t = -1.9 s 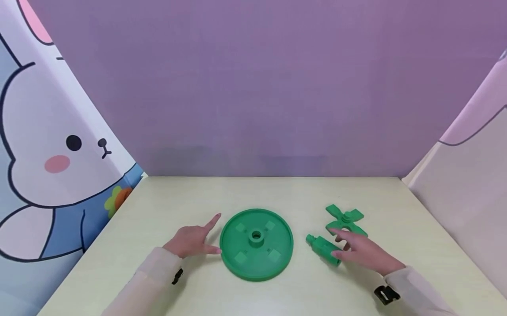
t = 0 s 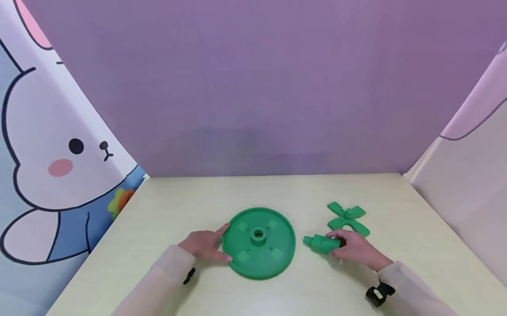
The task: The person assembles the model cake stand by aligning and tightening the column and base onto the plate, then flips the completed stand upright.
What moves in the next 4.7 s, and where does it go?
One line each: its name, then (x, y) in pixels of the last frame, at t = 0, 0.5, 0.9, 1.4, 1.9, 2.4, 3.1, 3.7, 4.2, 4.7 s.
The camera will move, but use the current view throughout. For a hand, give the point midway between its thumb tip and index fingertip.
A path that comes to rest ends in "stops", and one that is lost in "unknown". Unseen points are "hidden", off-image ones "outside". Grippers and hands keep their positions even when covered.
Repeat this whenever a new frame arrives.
green plastic column: (324, 244) (318, 239) (310, 238) (297, 231) (287, 227) (280, 227) (273, 219) (268, 221) (263, 222) (260, 224)
right hand: (326, 247) (322, 241) (313, 240) (299, 233) (289, 229) (281, 227) (273, 216) (265, 216) (259, 219) (253, 217)

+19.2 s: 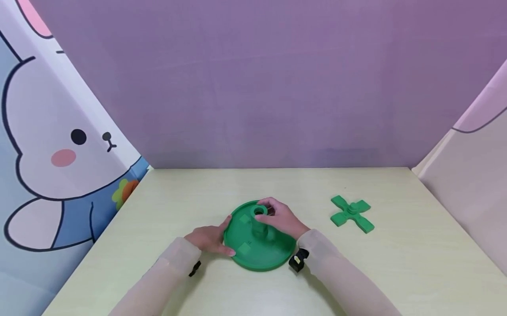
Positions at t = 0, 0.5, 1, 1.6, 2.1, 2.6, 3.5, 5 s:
right hand: (255, 211) (255, 210) (255, 212) (254, 210) (254, 213) (256, 213) (340, 214) (360, 223)

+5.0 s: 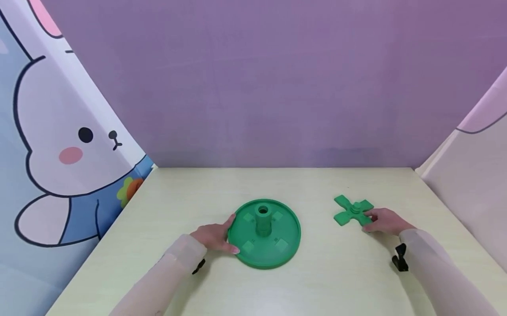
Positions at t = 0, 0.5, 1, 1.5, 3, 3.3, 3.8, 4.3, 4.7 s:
green cross-shaped base: (353, 212) (349, 215) (345, 220) (346, 219) (328, 205) (319, 204) (294, 196) (275, 191) (267, 193)
right hand: (363, 223) (361, 223) (353, 226) (352, 222) (334, 207) (325, 206) (300, 197) (281, 192) (275, 194)

